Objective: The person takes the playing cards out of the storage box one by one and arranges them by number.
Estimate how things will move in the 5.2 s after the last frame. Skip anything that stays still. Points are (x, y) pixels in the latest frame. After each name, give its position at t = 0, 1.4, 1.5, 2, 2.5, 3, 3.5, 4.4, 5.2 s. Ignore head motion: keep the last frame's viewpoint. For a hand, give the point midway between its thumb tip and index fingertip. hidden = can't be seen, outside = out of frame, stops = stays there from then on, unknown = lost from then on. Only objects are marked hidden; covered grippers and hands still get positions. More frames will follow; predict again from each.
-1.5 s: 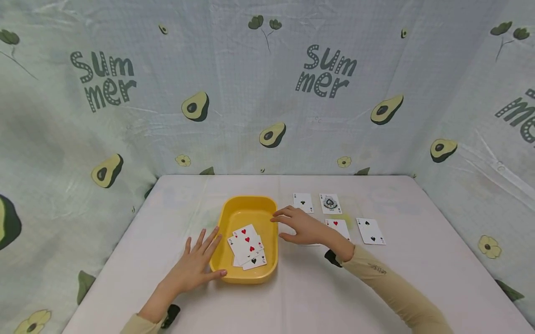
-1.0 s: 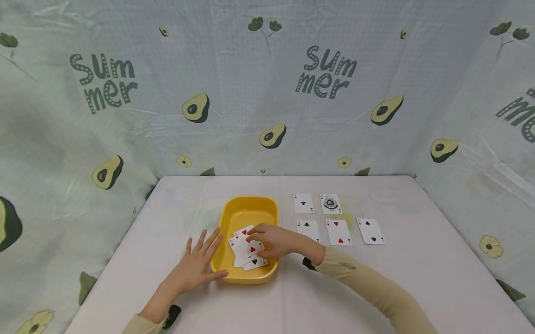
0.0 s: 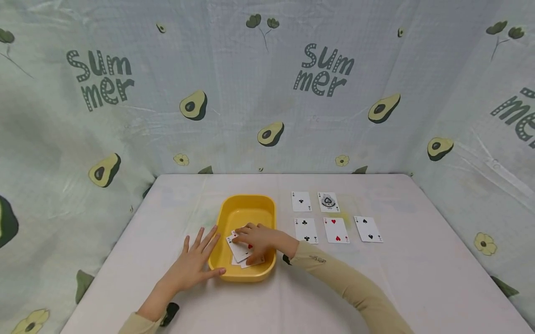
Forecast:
three of clubs card: (238, 248) (238, 248) (238, 248) (241, 248) (243, 247) (246, 247) (248, 245) (267, 233) (300, 237)
three of hearts card: (247, 240) (246, 245) (244, 245) (236, 253) (236, 253) (237, 253) (236, 248) stops
right hand: (235, 253) (235, 251) (236, 249) (239, 255) (238, 254) (239, 253) (238, 247) (260, 233) (294, 240)

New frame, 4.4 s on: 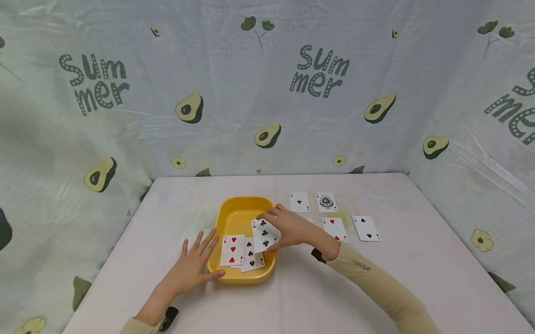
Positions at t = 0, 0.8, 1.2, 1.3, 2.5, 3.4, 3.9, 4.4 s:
three of clubs card: (264, 236) (298, 239) (308, 250) (310, 253) (311, 268) stops
right hand: (258, 236) (292, 242) (300, 253) (302, 255) (301, 272) (289, 250) (262, 244) (246, 243)

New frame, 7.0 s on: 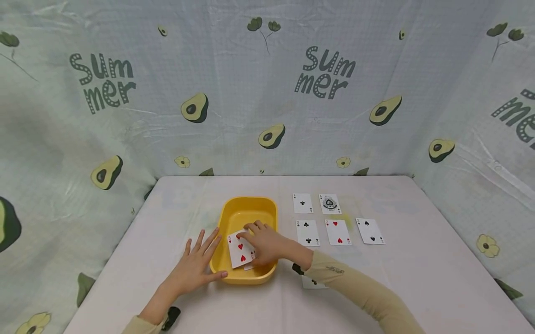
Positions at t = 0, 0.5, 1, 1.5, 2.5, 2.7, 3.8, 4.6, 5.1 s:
three of hearts card: (241, 248) (250, 240) (266, 240) (287, 244) (324, 259) (329, 261) (348, 273) stops
right hand: (239, 250) (250, 242) (267, 242) (289, 247) (327, 260) (332, 263) (351, 274) (350, 273) (346, 273)

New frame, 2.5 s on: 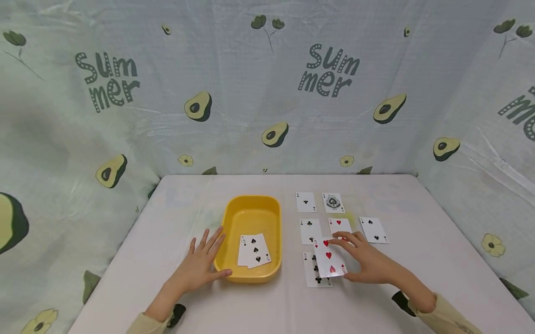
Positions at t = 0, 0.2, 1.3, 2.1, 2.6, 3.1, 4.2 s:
three of hearts card: (329, 257) (334, 259) (354, 272) (352, 269) (350, 269) stops
right hand: (332, 259) (337, 261) (356, 273) (355, 272) (351, 272) (350, 270) (349, 267)

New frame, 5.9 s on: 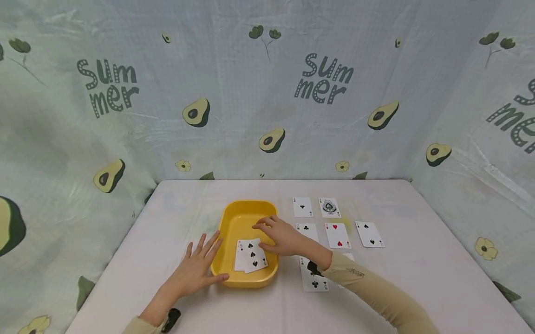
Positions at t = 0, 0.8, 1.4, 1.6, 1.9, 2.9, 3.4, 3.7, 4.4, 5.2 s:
three of spades card: (253, 255) (253, 255) (254, 253) (254, 251) (254, 250) (255, 252) (255, 250) (256, 246) (267, 242) (298, 242)
right hand: (252, 237) (243, 246) (239, 250) (240, 249) (239, 253) (241, 255) (240, 252) (243, 249) (255, 243) (289, 242)

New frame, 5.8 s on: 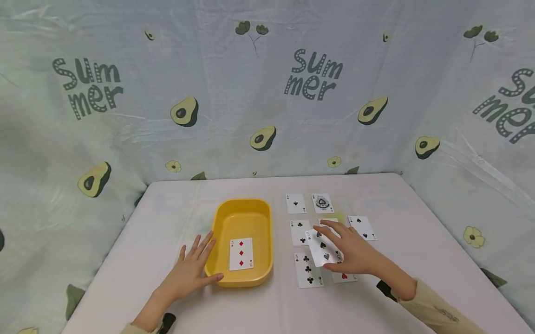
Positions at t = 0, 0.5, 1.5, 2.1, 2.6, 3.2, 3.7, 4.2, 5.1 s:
three of spades card: (323, 246) (343, 253) (368, 262) (374, 265) stops
right hand: (315, 246) (336, 253) (361, 261) (367, 264) (368, 263) (367, 263) (359, 255) (333, 246) (272, 235)

